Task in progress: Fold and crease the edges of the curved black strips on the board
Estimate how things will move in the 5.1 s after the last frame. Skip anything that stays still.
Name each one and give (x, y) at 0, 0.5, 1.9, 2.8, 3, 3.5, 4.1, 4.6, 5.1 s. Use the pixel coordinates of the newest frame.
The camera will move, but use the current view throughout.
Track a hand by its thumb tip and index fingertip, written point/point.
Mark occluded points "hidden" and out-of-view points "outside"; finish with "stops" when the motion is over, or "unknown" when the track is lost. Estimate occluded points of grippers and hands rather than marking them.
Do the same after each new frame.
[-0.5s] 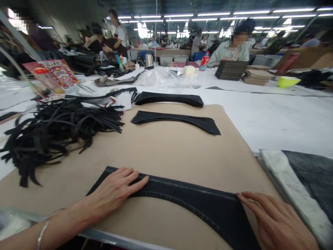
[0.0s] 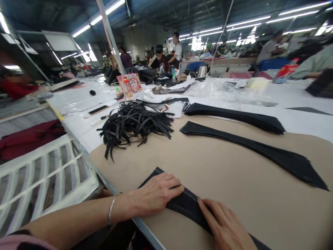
curved black fabric strip: (194, 207) (192, 201) (198, 209) (201, 211) (200, 211) (203, 213) (214, 222) (216, 223) (222, 227)
left hand: (173, 196)/(183, 192) (154, 165)/(160, 164) (150, 174)/(154, 174) (157, 182)/(171, 182) (158, 185)/(172, 184) (165, 191)/(181, 189) (179, 201)/(197, 193) (183, 203)/(199, 203) (196, 211)/(213, 215)

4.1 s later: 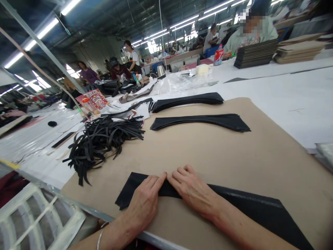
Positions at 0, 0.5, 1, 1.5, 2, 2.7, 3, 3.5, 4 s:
curved black fabric strip: (185, 191) (187, 191) (191, 191) (198, 194) (206, 195) (209, 196) (207, 196) (205, 197) (204, 197)
left hand: (155, 188)/(168, 175) (159, 189)/(172, 182) (170, 190)/(184, 186) (174, 192)/(191, 183) (179, 193)/(199, 186) (193, 193)/(215, 190) (212, 196)/(232, 194) (222, 198)/(238, 198) (231, 203)/(249, 197)
right hand: (174, 184)/(170, 182) (193, 191)/(188, 189) (193, 191)/(191, 190) (208, 192)/(209, 193) (229, 199)/(224, 196) (254, 202)/(245, 199) (264, 206)/(251, 199) (278, 208)/(262, 202) (286, 206)/(270, 200)

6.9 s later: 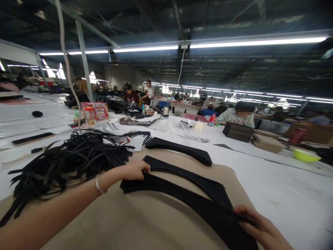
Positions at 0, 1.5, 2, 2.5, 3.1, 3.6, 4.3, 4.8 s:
curved black fabric strip: (180, 194) (171, 171) (178, 173) (187, 175) stops
left hand: (141, 179)/(147, 176) (169, 175)/(175, 166) unknown
right hand: (237, 212)/(229, 205) (211, 184)/(211, 175) unknown

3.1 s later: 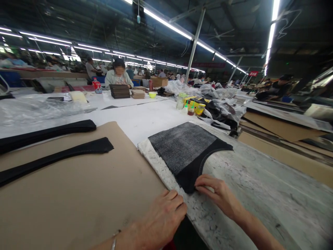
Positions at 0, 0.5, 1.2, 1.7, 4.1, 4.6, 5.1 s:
curved black fabric strip: (200, 160) (205, 153) (209, 155) (214, 153) outside hidden hidden
left hand: (184, 214)/(183, 217) (187, 191)/(193, 189) (187, 182)/(190, 187) (194, 184)/(198, 187) (20, 244)/(26, 246) outside outside
right hand: (198, 186)/(197, 191) (207, 156)/(205, 159) (198, 173)/(199, 178) (198, 177)/(198, 181) unknown

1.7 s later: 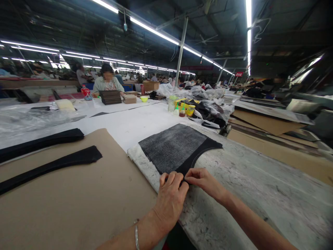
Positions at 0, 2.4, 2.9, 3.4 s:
left hand: (182, 186)/(186, 189) outside unknown

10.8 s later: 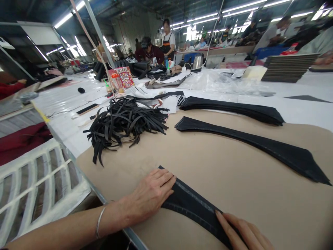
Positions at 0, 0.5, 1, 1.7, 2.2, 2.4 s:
curved black fabric strip: (219, 224) (213, 223) (208, 218) (217, 226) (210, 220) (204, 217)
left hand: (173, 190)/(177, 180) (156, 172)/(165, 168) (165, 184)/(180, 183) unknown

